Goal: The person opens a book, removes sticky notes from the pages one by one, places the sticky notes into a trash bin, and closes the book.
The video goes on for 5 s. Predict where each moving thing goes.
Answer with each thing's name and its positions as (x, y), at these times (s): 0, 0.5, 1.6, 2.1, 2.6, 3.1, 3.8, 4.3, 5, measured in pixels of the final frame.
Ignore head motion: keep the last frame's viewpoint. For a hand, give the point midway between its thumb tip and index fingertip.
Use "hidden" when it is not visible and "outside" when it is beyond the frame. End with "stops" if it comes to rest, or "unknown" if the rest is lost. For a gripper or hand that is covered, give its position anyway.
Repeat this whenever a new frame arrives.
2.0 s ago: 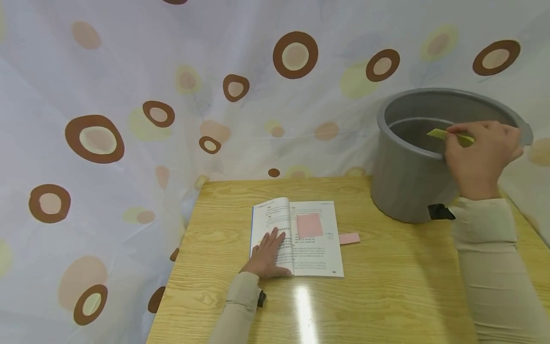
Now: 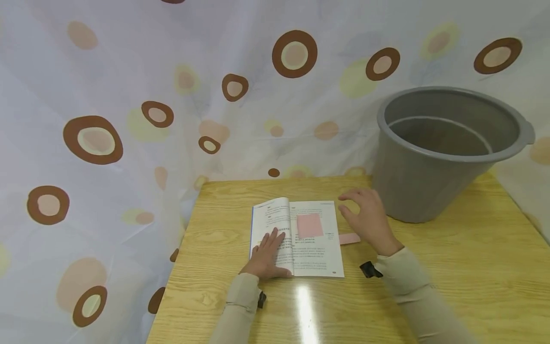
square pink sticky note: (309, 226) (309, 226) (306, 224) (305, 225) (303, 224) (306, 226) (346, 176) (448, 123) (463, 128)
right hand: (344, 201) (322, 221) (311, 222) (312, 220) (311, 221) (316, 223) (352, 179) (449, 128) (474, 133)

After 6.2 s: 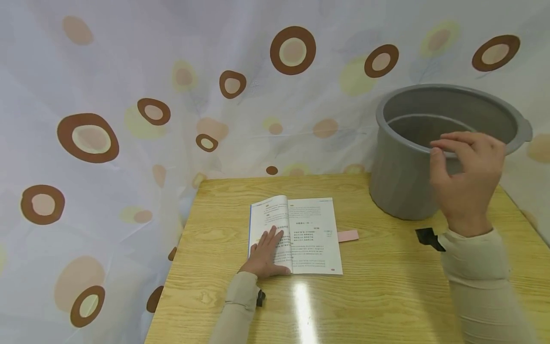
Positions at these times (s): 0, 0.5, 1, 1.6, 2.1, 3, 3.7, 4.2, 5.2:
right hand: (436, 145) (368, 198) (344, 228) (340, 234) (340, 234) (339, 234) (326, 229) (292, 241) (290, 253)

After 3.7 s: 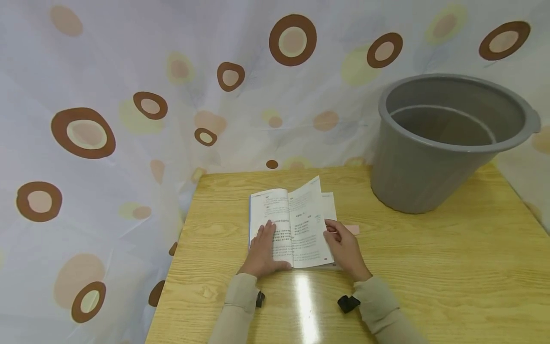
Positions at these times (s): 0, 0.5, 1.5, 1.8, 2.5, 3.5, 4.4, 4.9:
left hand: (289, 241) (276, 242) (286, 228) (292, 241) stops
right hand: (328, 224) (293, 236) (291, 248) (291, 246) (297, 249) (298, 252) (300, 252) (342, 228)

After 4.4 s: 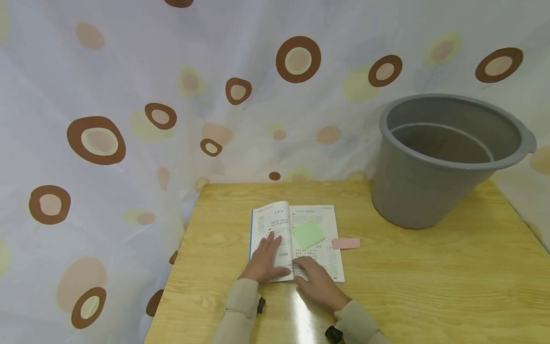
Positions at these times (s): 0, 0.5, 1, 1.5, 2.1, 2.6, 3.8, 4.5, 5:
narrow pink sticky note: (345, 244) (343, 244) (345, 243) (344, 243) (344, 242) (344, 242) (354, 213) (400, 165) (434, 131)
right hand: (301, 263) (343, 240) (355, 237) (352, 234) (352, 239) (353, 240) (363, 209) (412, 165) (448, 129)

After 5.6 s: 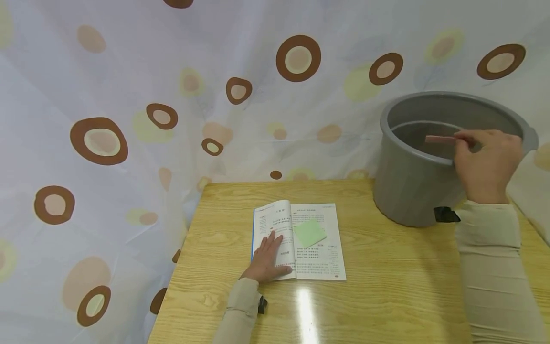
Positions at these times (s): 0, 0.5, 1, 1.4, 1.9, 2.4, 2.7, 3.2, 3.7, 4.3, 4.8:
right hand: (460, 135) (461, 137) (453, 142) (394, 169) (336, 214) (314, 230) (309, 228) (307, 228) (310, 229) stops

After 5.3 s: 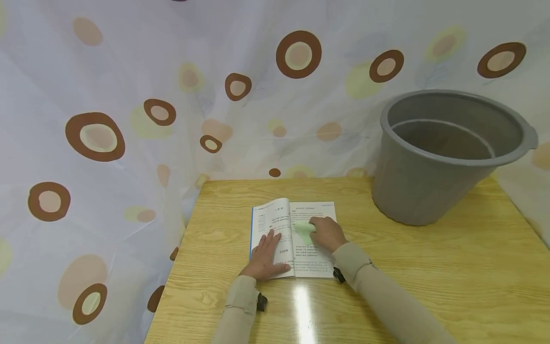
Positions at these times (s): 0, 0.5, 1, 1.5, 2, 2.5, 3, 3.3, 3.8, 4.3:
square green sticky note: (305, 230) (317, 227) (351, 196) (418, 154) (489, 104) (477, 117) hidden hidden hidden hidden
right hand: (315, 228) (324, 224) (357, 195) (421, 152) (493, 105) (482, 116) (475, 118) (478, 117) (479, 124) (476, 141)

